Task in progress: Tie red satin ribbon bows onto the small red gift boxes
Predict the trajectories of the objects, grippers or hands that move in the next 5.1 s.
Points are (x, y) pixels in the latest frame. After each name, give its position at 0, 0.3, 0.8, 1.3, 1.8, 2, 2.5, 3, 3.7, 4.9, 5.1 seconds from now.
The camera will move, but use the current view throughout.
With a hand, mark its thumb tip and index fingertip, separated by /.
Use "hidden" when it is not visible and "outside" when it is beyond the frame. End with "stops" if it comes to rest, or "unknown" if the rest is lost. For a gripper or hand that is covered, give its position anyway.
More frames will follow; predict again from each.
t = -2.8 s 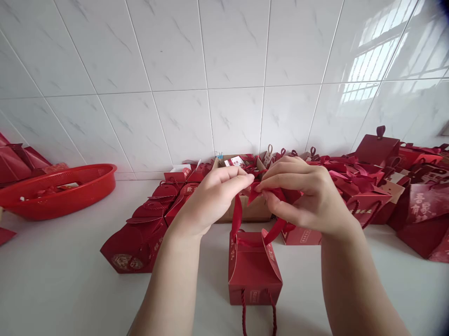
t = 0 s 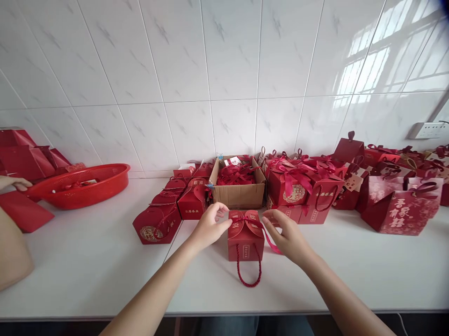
red satin ribbon: (247, 220) (244, 220) (244, 223) (245, 221) (247, 207) (247, 208) (246, 218) (239, 216) (244, 211) (245, 216) (245, 216)
left hand: (232, 220)/(229, 215) (234, 222)/(228, 217) (234, 224)/(220, 231) (234, 224)/(225, 222) (253, 207)/(249, 209) (252, 207)/(249, 210) (235, 216)/(230, 225) (233, 220)/(227, 224) (241, 202)/(239, 207) (244, 217)/(245, 215) (242, 217)/(245, 216)
right hand: (263, 219)/(262, 220) (256, 219)/(263, 229) (259, 220)/(272, 231) (263, 219)/(274, 235) (252, 213)/(246, 211) (247, 213)/(247, 211) (247, 216)/(246, 223) (247, 217)/(246, 222) (243, 211)/(248, 225) (246, 217)/(245, 222) (245, 216)/(246, 228)

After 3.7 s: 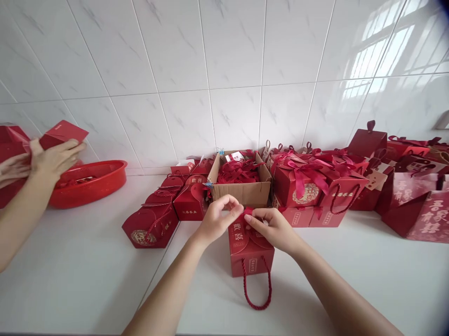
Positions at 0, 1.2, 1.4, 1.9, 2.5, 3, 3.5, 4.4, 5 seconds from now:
red gift box with rope handles: (250, 247) (250, 248) (247, 250) (242, 248) (240, 251) (243, 248) (243, 245) (245, 243) (246, 243)
red satin ribbon: (246, 215) (248, 220) (248, 221) (245, 215) (249, 229) stops
left hand: (242, 204)/(240, 210) (246, 222)/(248, 220) (244, 221)/(248, 221) (243, 217)/(239, 214) (243, 230)/(245, 226) (239, 226)/(245, 226) (233, 221)/(239, 217) (240, 224)/(240, 227) (233, 224)/(238, 227)
right hand: (245, 216)/(251, 232) (249, 223)/(248, 227) (248, 222)/(249, 235) (247, 221)/(245, 236) (257, 215)/(261, 229) (251, 221)/(248, 221) (263, 221)/(240, 236) (259, 223)/(241, 230) (260, 219)/(242, 233)

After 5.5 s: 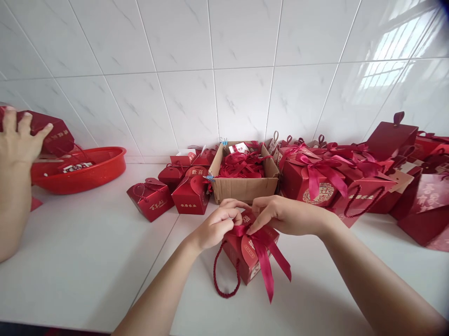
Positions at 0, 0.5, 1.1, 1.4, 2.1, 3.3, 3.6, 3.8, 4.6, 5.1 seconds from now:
red gift box with rope handles: (249, 248) (248, 249) (249, 249) (248, 248) (249, 249) (250, 251) (254, 251) (256, 251) (258, 259) (260, 259)
red satin ribbon: (250, 231) (251, 232) (253, 233) (252, 233) (252, 229) (252, 227) (257, 224) (259, 226) (263, 240) (263, 238)
left hand: (232, 226)/(234, 231) (242, 228)/(242, 235) (246, 226)/(239, 233) (242, 223)/(236, 231) (240, 226)/(238, 230) (245, 217)/(245, 216) (253, 217)/(254, 220) (257, 219)/(255, 229) (260, 234)/(258, 239) (261, 237)/(257, 244)
right hand: (269, 220)/(245, 236) (270, 221)/(245, 238) (271, 222)/(245, 239) (273, 224)/(246, 241) (272, 223)/(246, 241) (266, 222)/(254, 222) (261, 214)/(251, 214) (261, 213)/(252, 214) (261, 232)/(265, 231) (258, 221)/(261, 227)

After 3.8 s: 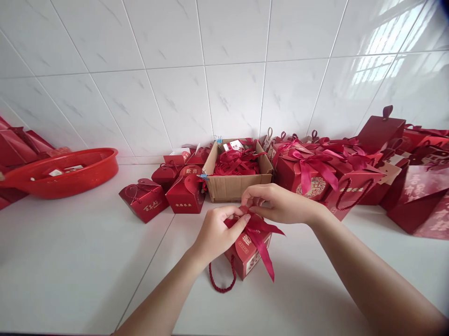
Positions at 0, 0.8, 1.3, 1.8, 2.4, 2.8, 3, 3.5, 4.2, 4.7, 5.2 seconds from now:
red gift box with rope handles: (248, 247) (251, 255) (253, 255) (253, 256) (252, 251) (254, 253) (254, 254) (253, 256) (251, 253) (248, 249) (246, 249)
red satin ribbon: (252, 222) (256, 235) (256, 234) (256, 235) (253, 235) (256, 233) (258, 234) (257, 235) (256, 231) (252, 229) (247, 232)
left hand: (250, 216)/(249, 225) (254, 231)/(251, 235) (254, 233)/(251, 240) (254, 235)/(248, 241) (240, 208)/(248, 220) (257, 229)/(252, 236) (257, 232)/(254, 236) (257, 237)/(250, 243) (256, 231)/(250, 236) (248, 223)/(243, 230) (245, 215)/(242, 226)
right hand: (254, 209)/(245, 211) (254, 228)/(258, 227) (251, 218)/(254, 224) (252, 217)/(251, 221) (257, 211)/(263, 217) (264, 219)/(277, 223) (264, 220)/(277, 223) (263, 218)/(278, 220) (261, 219)/(278, 221) (266, 220)/(274, 221) (280, 261)/(234, 206)

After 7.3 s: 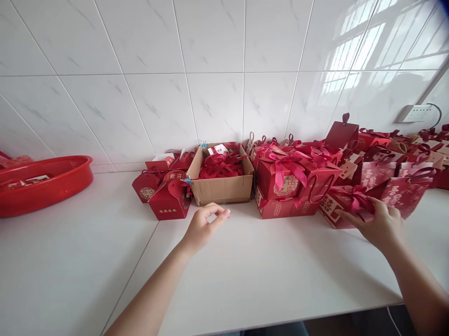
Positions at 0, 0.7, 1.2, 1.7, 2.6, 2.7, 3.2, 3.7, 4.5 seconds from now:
red gift box with rope handles: (345, 207) (334, 201) stops
red satin ribbon: (355, 197) (338, 190) (334, 191) (337, 191) (330, 192) stops
small red gift box with gold emblem: (170, 201) (170, 201) (170, 201) (170, 201) (162, 198) (159, 198) (178, 195) (228, 224) (228, 223)
left hand: (229, 211)/(229, 221) (232, 216)/(229, 225) (229, 216)/(227, 218) (224, 215)/(222, 211) (176, 195)/(148, 196) (171, 194)/(143, 196) (181, 218)/(161, 188) (206, 216)/(210, 206) (189, 197)/(189, 191)
right hand: (341, 207)/(366, 197) (325, 200)/(345, 193) (320, 203)/(339, 185) (319, 203)/(352, 186) (229, 241)/(220, 226) (230, 240)/(221, 225) (231, 228)/(225, 216) (247, 204)/(239, 203) (245, 204)/(240, 200)

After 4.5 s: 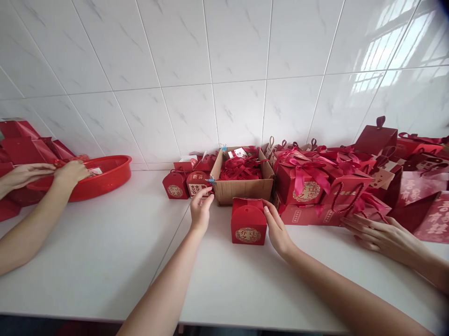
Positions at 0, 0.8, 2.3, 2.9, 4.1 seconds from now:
small red gift box with gold emblem: (248, 222) (248, 219) (248, 209) stops
red satin ribbon: hidden (200, 166) (251, 174) (267, 174) (287, 153)
left hand: (212, 194)/(212, 189) (192, 157)/(191, 160) (245, 170)/(236, 177) (250, 173)/(241, 186) (212, 144)/(190, 175)
right hand: (267, 205)/(260, 201) (271, 207)/(266, 194) (258, 176)/(259, 177) (285, 167)/(275, 161) unknown

